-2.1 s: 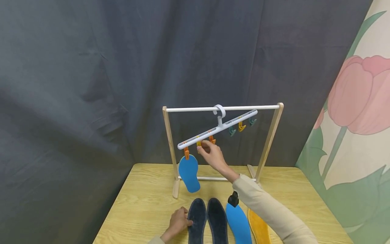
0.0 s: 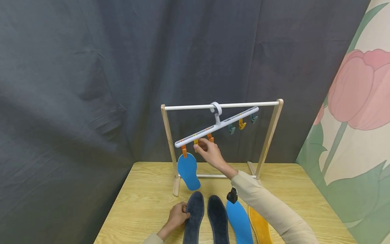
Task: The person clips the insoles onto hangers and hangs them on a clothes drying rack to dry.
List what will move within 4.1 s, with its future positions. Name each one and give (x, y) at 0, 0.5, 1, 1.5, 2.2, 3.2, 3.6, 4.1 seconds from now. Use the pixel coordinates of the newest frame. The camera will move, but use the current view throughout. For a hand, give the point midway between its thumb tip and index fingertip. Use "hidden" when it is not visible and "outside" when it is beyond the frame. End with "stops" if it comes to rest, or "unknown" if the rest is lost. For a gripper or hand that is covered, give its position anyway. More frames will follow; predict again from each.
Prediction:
dark navy insole: (193, 219) (192, 219) (191, 219) (190, 218) (192, 215) (192, 211) (193, 209) (194, 206)
left hand: (193, 210) (192, 208) (191, 206) (191, 204) (193, 202) (193, 197) (194, 194) (193, 192)

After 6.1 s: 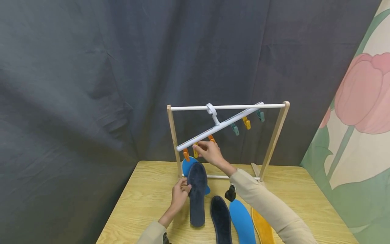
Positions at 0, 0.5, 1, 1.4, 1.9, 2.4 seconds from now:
dark navy insole: (197, 193) (197, 190) (199, 188) (199, 186) stops
left hand: (194, 182) (194, 180) (195, 178) (195, 175) stops

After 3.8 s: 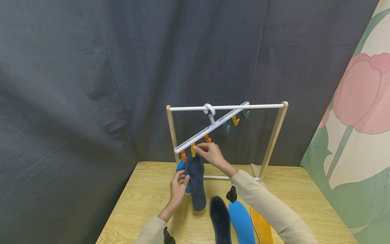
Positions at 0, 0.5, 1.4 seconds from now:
dark navy insole: (196, 182) (193, 178) (191, 170)
left hand: (192, 174) (189, 174) (188, 182)
right hand: (199, 148) (205, 147) (214, 138)

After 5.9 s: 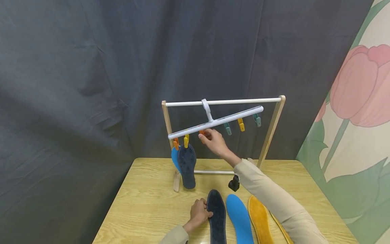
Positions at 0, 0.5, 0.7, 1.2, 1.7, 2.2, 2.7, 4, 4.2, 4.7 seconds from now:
dark navy insole: (217, 218) (214, 216) (213, 214) (211, 211) (211, 210) (210, 208) (208, 205) (204, 181) (205, 178) (205, 175)
left hand: (214, 209) (212, 203) (212, 201) (210, 197) (209, 195) (209, 192) (207, 188) (200, 168) (201, 166) (201, 163)

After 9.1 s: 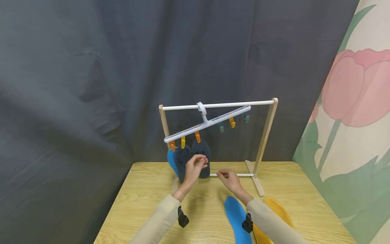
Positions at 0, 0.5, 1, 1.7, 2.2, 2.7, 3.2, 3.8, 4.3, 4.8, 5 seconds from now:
left hand: (210, 158) (215, 157) (218, 149) (221, 132) (223, 126) (225, 124) (230, 125) (232, 127) stops
right hand: (222, 173) (229, 184) (231, 193) (233, 198) (234, 202) (233, 205) stops

